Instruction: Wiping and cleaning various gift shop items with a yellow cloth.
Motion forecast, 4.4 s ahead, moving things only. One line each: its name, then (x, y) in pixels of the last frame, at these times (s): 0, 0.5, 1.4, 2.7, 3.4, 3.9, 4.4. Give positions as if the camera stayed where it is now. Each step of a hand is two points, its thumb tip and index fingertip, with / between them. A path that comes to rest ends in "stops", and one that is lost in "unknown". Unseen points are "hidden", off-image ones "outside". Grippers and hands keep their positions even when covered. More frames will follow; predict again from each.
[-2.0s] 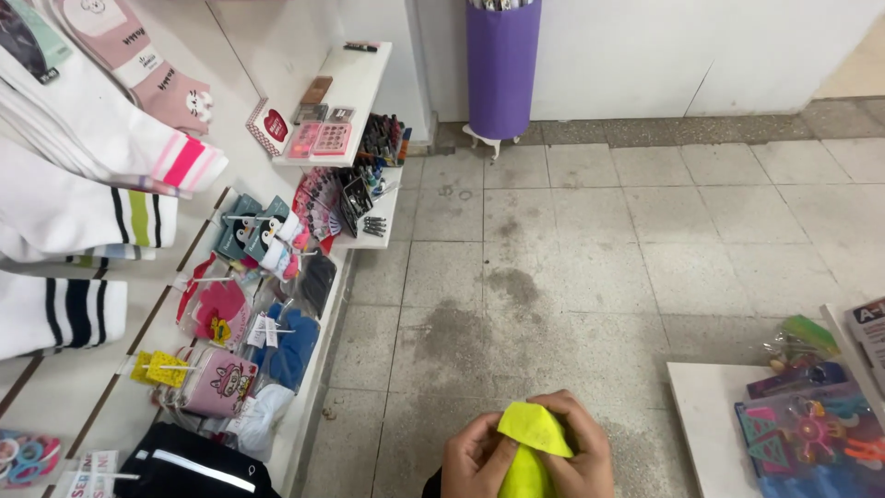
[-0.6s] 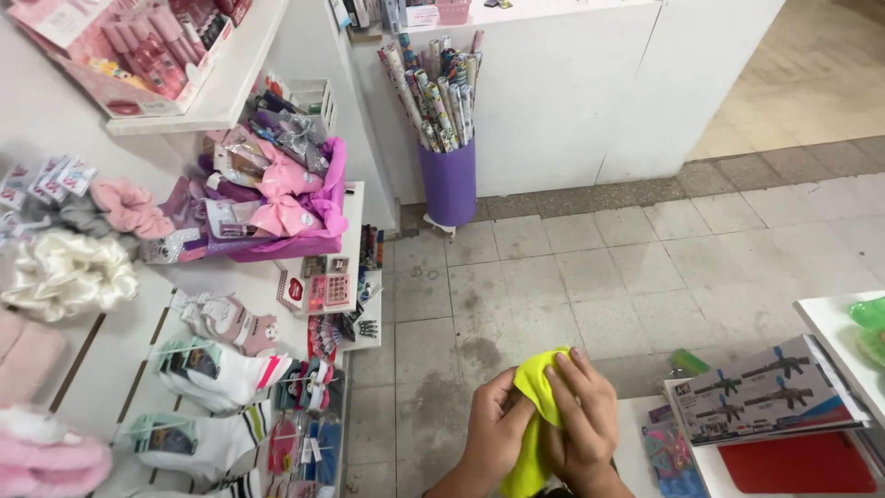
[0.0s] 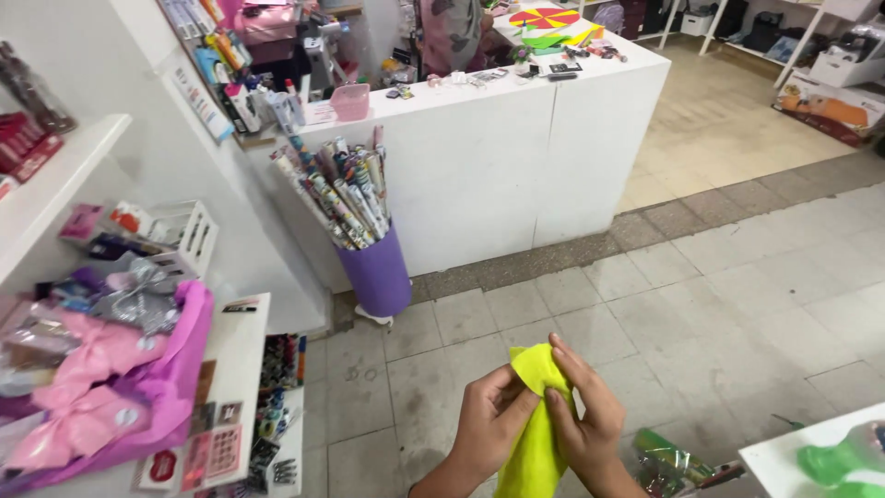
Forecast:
yellow cloth: (536, 415) (584, 266) (695, 180) outside outside outside outside
left hand: (543, 386)/(549, 369) (587, 239)/(592, 236) (727, 142)/(714, 149) outside outside outside outside
right hand: (553, 387)/(557, 353) (596, 246)/(593, 239) (712, 175)/(726, 167) outside outside outside outside

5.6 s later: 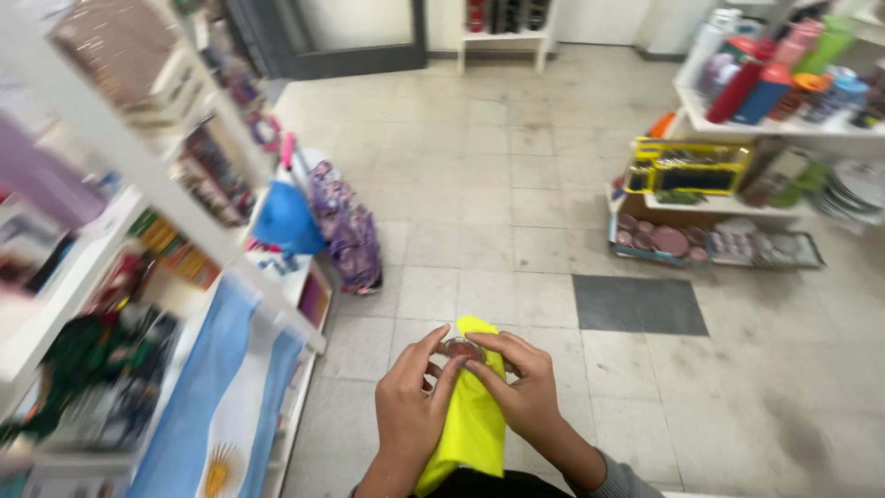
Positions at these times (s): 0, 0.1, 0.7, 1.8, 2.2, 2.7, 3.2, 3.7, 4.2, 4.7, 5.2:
yellow cloth: (470, 412) (464, 360) (387, 233) (468, 414) (432, 481) outside (404, 491) (465, 345) (501, 241) (468, 220) (508, 309)
small round blush compact: (460, 351) (458, 303) (380, 199) (453, 354) (408, 436) hidden hidden hidden (492, 210) (453, 208) (492, 277)
left hand: (460, 361)/(449, 331) (458, 321)/(446, 281) (381, 204)/(378, 184) (458, 361)/(458, 357) (400, 439)/(413, 442) outside/(388, 476) (397, 482)/(361, 436) (472, 337)/(449, 306) (500, 217)/(489, 188) (454, 215)/(442, 211) (496, 286)/(494, 280)
right hand: (465, 362)/(467, 339) (464, 319)/(465, 296) (379, 218)/(395, 173) (454, 373)/(454, 341) (411, 444)/(430, 406) outside/(378, 497) outside/(386, 469) (475, 333)/(464, 317) (495, 220)/(493, 211) (464, 200)/(461, 199) (506, 278)/(506, 276)

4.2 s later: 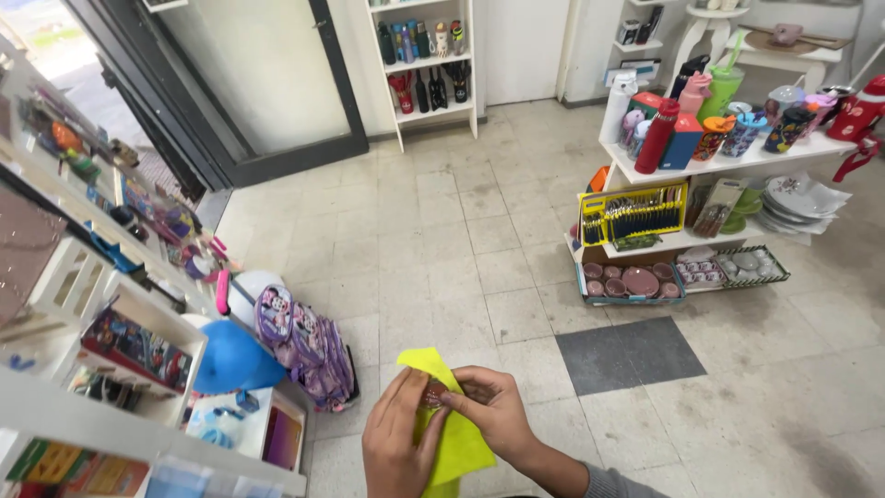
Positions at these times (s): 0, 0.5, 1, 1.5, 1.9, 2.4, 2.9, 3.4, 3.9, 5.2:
yellow cloth: (451, 432) (408, 411) outside outside outside outside outside outside outside outside
small round blush compact: (434, 393) (389, 399) (448, 489) outside outside hidden hidden hidden hidden outside
left hand: (444, 403)/(422, 377) (392, 405)/(377, 401) outside/(452, 488) outside outside outside outside outside outside outside
right hand: (441, 399)/(437, 385) (398, 391)/(395, 387) (464, 490)/(465, 485) outside outside outside outside outside outside outside

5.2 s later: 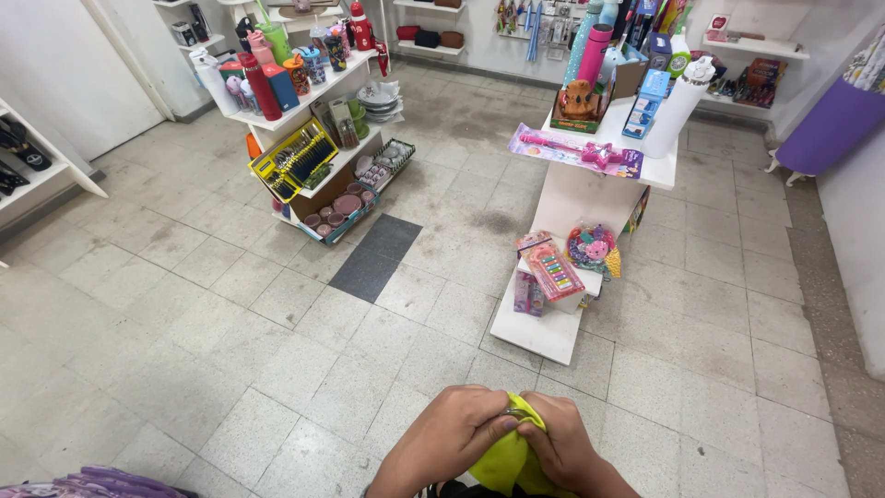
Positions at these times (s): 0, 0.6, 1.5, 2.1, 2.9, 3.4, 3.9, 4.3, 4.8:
yellow cloth: (512, 454) (495, 441) (510, 438) (486, 446) (500, 423) (501, 422) (502, 423) (519, 430) (512, 428)
small round blush compact: (513, 414) (495, 411) (492, 404) (489, 400) hidden hidden (497, 395) (501, 397) (505, 398)
left hand: (517, 420)/(489, 428) (489, 379)/(485, 418) (516, 393)/(495, 422) (467, 384)/(475, 413) (504, 390)/(481, 420) (495, 382)/(481, 415) (483, 373)/(479, 407) (521, 395)/(503, 415) (493, 376)/(491, 415)
right hand: (523, 424)/(523, 428) (479, 442)/(499, 431) (529, 389)/(522, 418) (485, 413)/(468, 388) (525, 387)/(506, 395) (506, 402)/(491, 399) (497, 408)/(499, 396) (536, 397)/(528, 402) (498, 420)/(517, 385)

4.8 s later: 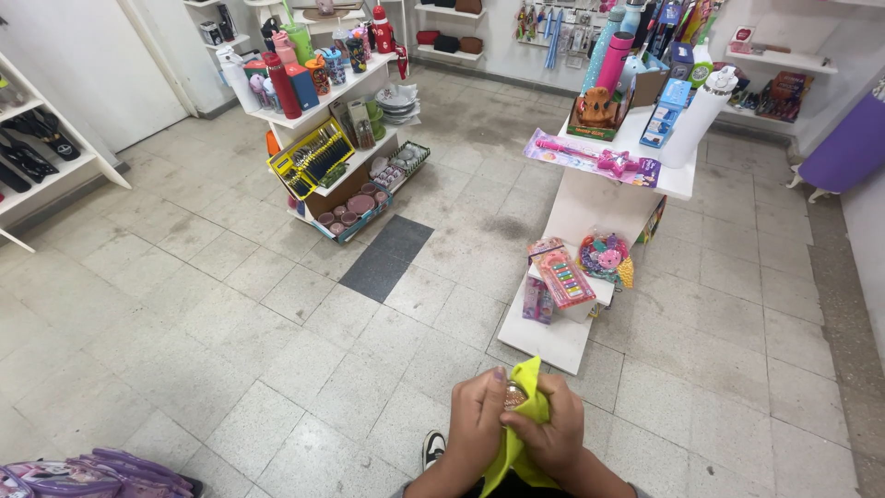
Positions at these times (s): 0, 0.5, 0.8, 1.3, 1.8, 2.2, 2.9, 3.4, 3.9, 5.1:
yellow cloth: (519, 426) (529, 426) (532, 441) (538, 422) (509, 447) (511, 437) (464, 413) (487, 430) (584, 470) outside
small round blush compact: (513, 396) hidden hidden hidden (515, 406) (494, 394) (455, 372) hidden hidden outside
left hand: (502, 372)/(499, 412) (535, 387)/(518, 412) (537, 386)/(527, 419) (525, 405)/(519, 442) (501, 378)/(501, 423) (508, 396)/(499, 427) (441, 350)/(455, 389) (470, 378)/(485, 377) (576, 416)/(586, 387) outside
right hand: (506, 418)/(525, 384) (546, 383)/(547, 399) (537, 394)/(548, 408) (558, 420)/(543, 428) (517, 418)/(513, 402) (534, 405)/(521, 411) (463, 389)/(478, 366) (485, 434)/(479, 402) (587, 447)/(591, 423) outside

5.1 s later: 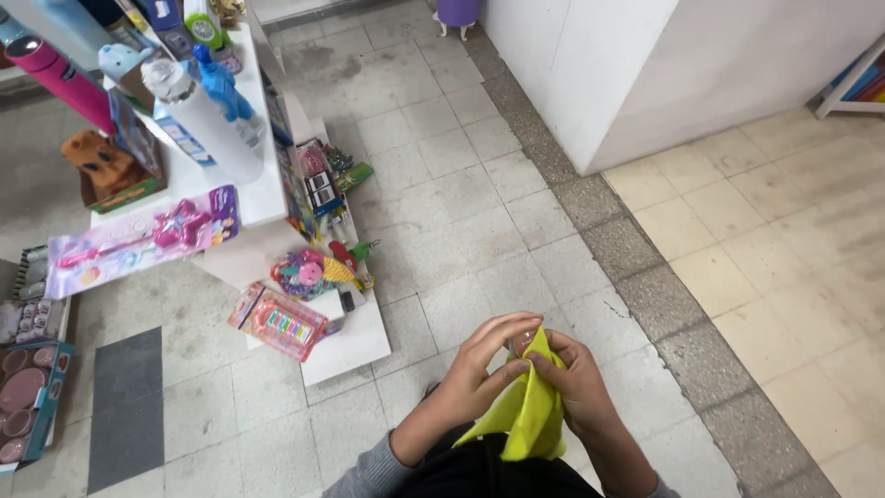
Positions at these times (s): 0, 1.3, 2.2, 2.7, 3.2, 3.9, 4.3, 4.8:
yellow cloth: (528, 408) outside outside outside outside outside outside outside
small round blush compact: (521, 342) outside outside outside outside outside outside outside
left hand: (528, 360)/(538, 322) outside outside outside outside outside outside outside
right hand: (528, 355)/(521, 346) outside outside outside outside outside outside outside

